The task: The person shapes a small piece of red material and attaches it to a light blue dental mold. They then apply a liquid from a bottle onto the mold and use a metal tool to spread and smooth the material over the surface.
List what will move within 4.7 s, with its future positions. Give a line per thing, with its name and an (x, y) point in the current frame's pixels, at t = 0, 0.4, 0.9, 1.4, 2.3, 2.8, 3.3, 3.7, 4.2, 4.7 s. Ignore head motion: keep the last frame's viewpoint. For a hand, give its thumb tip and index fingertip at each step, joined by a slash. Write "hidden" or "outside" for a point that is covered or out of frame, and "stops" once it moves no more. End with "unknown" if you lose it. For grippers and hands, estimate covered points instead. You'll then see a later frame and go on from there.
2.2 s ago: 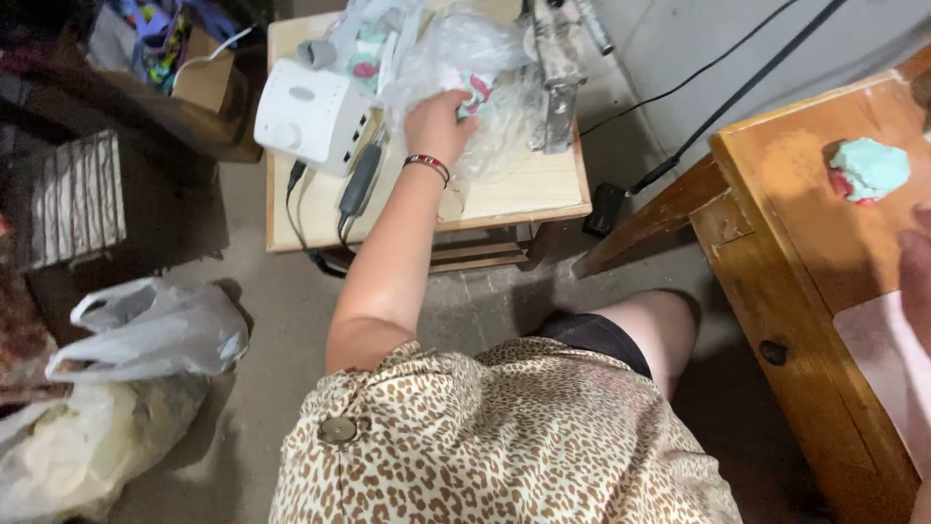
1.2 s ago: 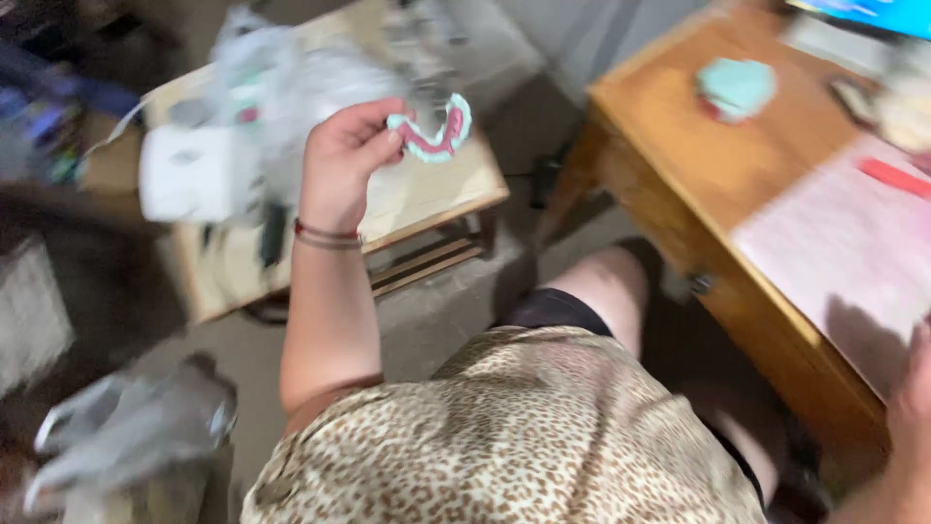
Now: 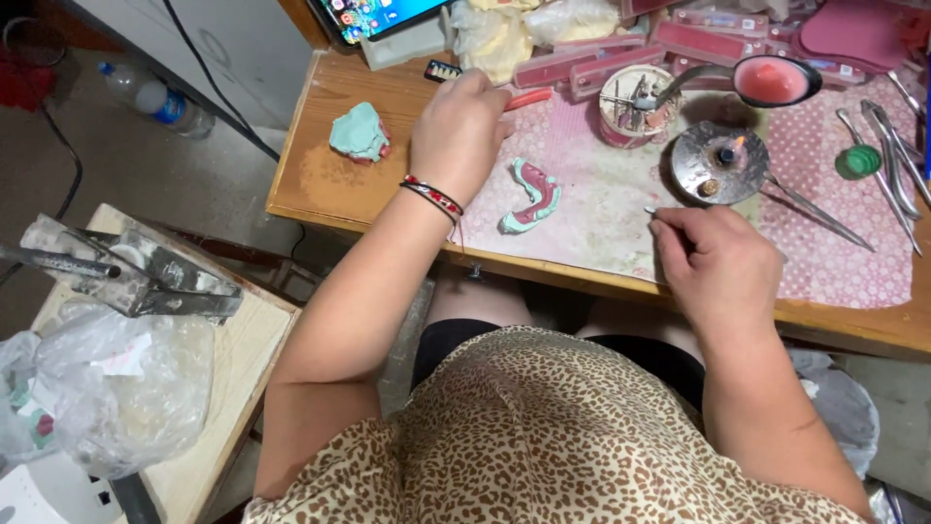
red wax strip: (521, 100) (502, 116) (513, 214) (518, 213) (646, 240) (635, 225) (633, 227) (634, 228) (637, 230) (633, 211)
metal scalpel: (658, 213) (658, 213) (658, 213) (658, 213) (731, 236) (687, 253) (667, 250) (671, 249) (670, 251) (676, 254)
left hand: (512, 127)/(505, 103) (501, 123)/(495, 121) (496, 223)/(509, 204) (512, 222)/(520, 202) (655, 243)/(646, 226) (649, 229)/(619, 230) (644, 231)/(619, 235) (642, 231)/(621, 236) (642, 231)/(623, 237) (640, 211)/(619, 222)
right hand: (659, 223)/(662, 215) (643, 217)/(649, 216) (547, 223)/(535, 198) (540, 218)/(531, 202) (737, 245)/(734, 224) (689, 281)/(676, 246) (674, 279)/(659, 253) stops

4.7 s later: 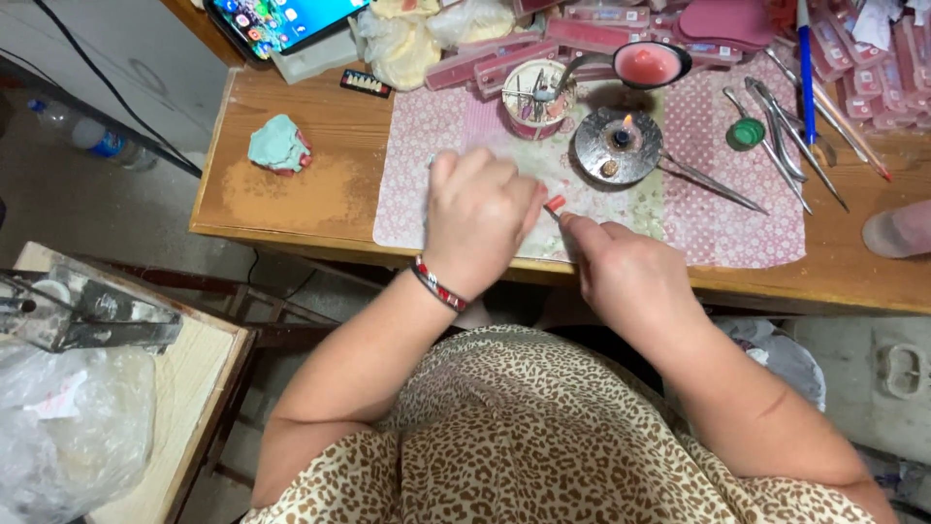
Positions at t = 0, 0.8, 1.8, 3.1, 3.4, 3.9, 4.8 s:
red wax strip: (537, 189) (515, 155) stops
metal scalpel: (560, 220) (710, 215) stops
small red wax piece: (554, 204) hidden hidden (534, 276) (575, 216) (633, 129) (436, 207)
left hand: (541, 188)/(526, 201) (572, 241)/(560, 223) (547, 273)/(547, 264) (544, 286)/(544, 273) (541, 309)/(538, 288) (453, 256)/(440, 204) (437, 232)/(426, 206)
right hand: (583, 251)/(573, 224) (583, 233)/(572, 222) (535, 273)/(536, 258) (534, 277)/(536, 268) (526, 298)/(529, 287) (629, 138)/(644, 118) (451, 216)/(449, 198)

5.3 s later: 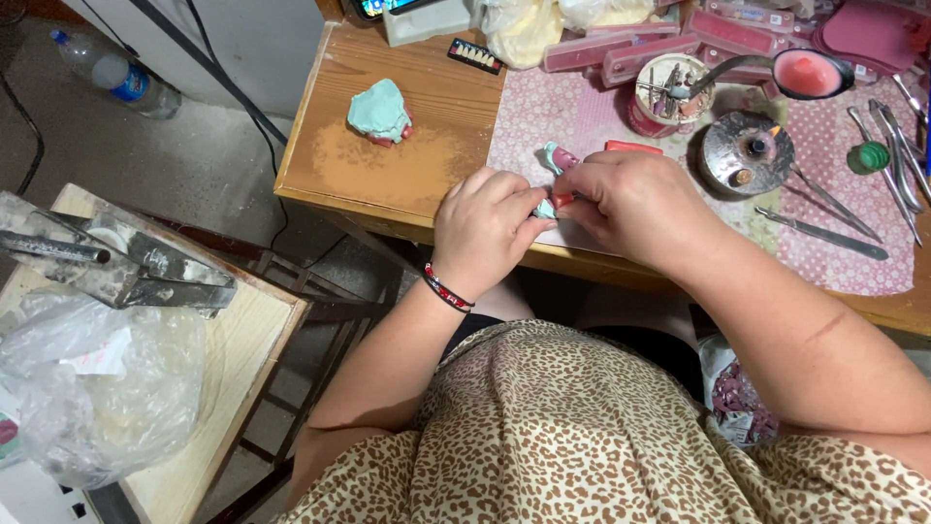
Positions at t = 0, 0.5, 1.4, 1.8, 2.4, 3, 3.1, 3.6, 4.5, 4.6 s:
U-shaped light blue and pink dental mold: (559, 179) (560, 178) (566, 178) (560, 175) (555, 174) (577, 180) (579, 181) (575, 182) (563, 194) (557, 197)
small red wax piece: (563, 199) (562, 201) (562, 200) (553, 200) (543, 199) (562, 199) (561, 200) (557, 200) (543, 167) (539, 170)
left hand: (554, 219)/(544, 197) (554, 218)/(543, 199) (563, 211)/(559, 193) (553, 213)/(550, 202) (551, 211)/(543, 201) (564, 209)/(561, 194) (565, 209)/(563, 191) (561, 209)/(561, 202) (530, 182)/(557, 121) (505, 169)/(546, 118)
right hand: (564, 215)/(566, 195) (562, 217)/(562, 199) (575, 183)/(567, 185) (561, 194)/(560, 195) (552, 188)/(553, 191) (590, 208)/(600, 127) (586, 208)/(601, 121) (575, 218)/(594, 119) (576, 233)/(636, 119) (623, 202)/(656, 131)

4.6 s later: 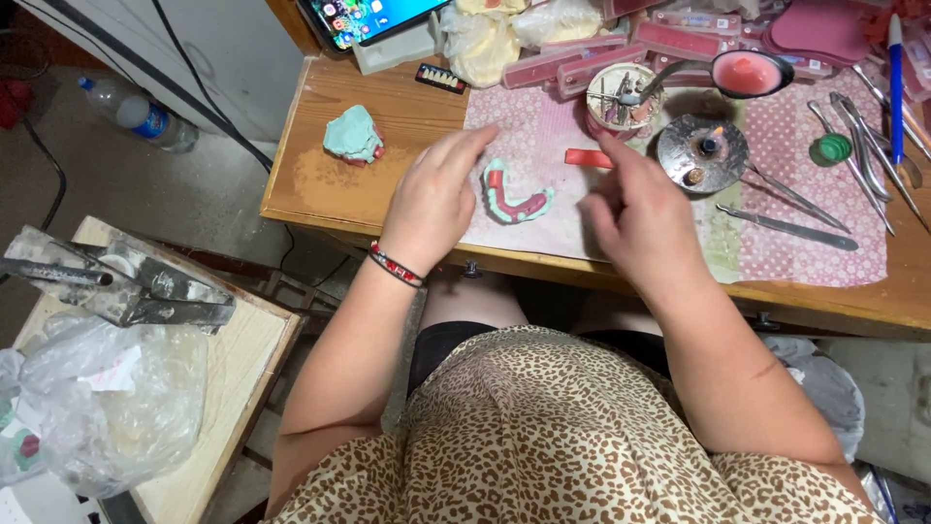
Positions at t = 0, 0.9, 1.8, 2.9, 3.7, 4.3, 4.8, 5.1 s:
U-shaped light blue and pink dental mold: (514, 202) (506, 186) (503, 179) (508, 181) stops
red wax strip: (589, 157) (541, 181) (526, 190) (526, 190) (672, 227) (651, 206) stops
metal scalpel: (788, 227) (788, 227) (788, 227) (788, 227) (788, 227) (758, 223) (655, 233) (656, 233)
small red wax piece: (495, 178) (495, 158) (494, 161) hidden (497, 155) stops
left hand: (464, 179)/(495, 128) (512, 221)/(495, 131) (524, 202)/(516, 179) (523, 199)/(515, 187) (659, 232)/(651, 222) (637, 221)/(618, 224) stops
right hand: (581, 204)/(603, 135) (546, 184)/(547, 171) (537, 181)/(532, 180) (538, 190)/(531, 180) (692, 225)/(708, 195) (778, 239)/(798, 233) (687, 267)/(667, 233) (691, 265)/(670, 234)

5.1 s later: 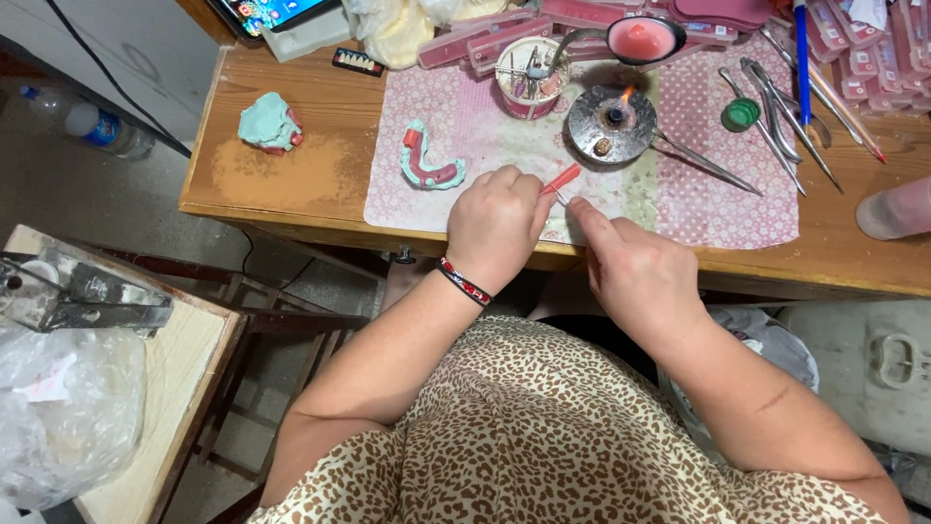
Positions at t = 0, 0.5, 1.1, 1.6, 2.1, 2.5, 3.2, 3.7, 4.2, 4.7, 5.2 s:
red wax strip: (561, 179) (562, 177) (563, 169) (637, 123) (708, 79) (700, 103) stops
metal scalpel: (570, 208) (566, 204) (588, 214) (759, 196) (717, 194) stops
small red wax piece: hidden hidden hidden (584, 176) (609, 203) (589, 224) (552, 197) (558, 199) (561, 206) (563, 206) (570, 199)
left hand: (546, 197)/(533, 196) (548, 193)/(534, 195) (551, 197)/(545, 192) (595, 210)/(589, 208) (612, 209)/(613, 196) (607, 226)/(604, 207) (559, 197)/(560, 179) (565, 192)/(565, 181) (571, 207)/(569, 193) (576, 197)/(571, 199) (579, 206)/(582, 183)
right hand: (597, 236)/(575, 207) (599, 240)/(576, 207) (604, 231)/(596, 210) (649, 201)/(641, 185) (723, 99)/(725, 85) (597, 214)/(588, 205) (562, 191)/(568, 205) (570, 192)/(574, 204) (570, 199)/(573, 206) (574, 195)/(584, 207) (581, 190)/(583, 204)

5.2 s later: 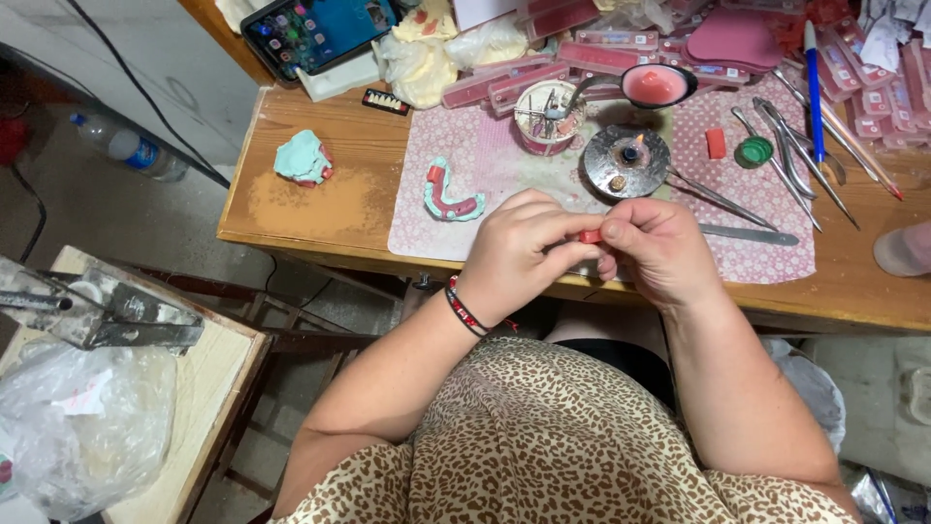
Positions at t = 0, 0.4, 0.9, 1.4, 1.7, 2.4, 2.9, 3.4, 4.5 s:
small red wax piece: (589, 236) (596, 236) (644, 143) (652, 145) (548, 188) (462, 201) stops
left hand: (598, 244)/(601, 223) (596, 244)/(598, 213) (473, 219)/(448, 154) (446, 238)/(442, 160) (445, 225)/(434, 190) (450, 221)/(445, 200) (449, 222)/(443, 203) (471, 217)/(451, 198) (467, 212)/(453, 206)
right hand: (599, 226)/(601, 239) (600, 243)/(602, 228) (645, 152)/(658, 130) (652, 152)/(669, 132) (543, 195)/(556, 182) (473, 209)/(468, 197) (473, 208)/(470, 201) (475, 212)/(471, 189) (471, 208)/(463, 198)

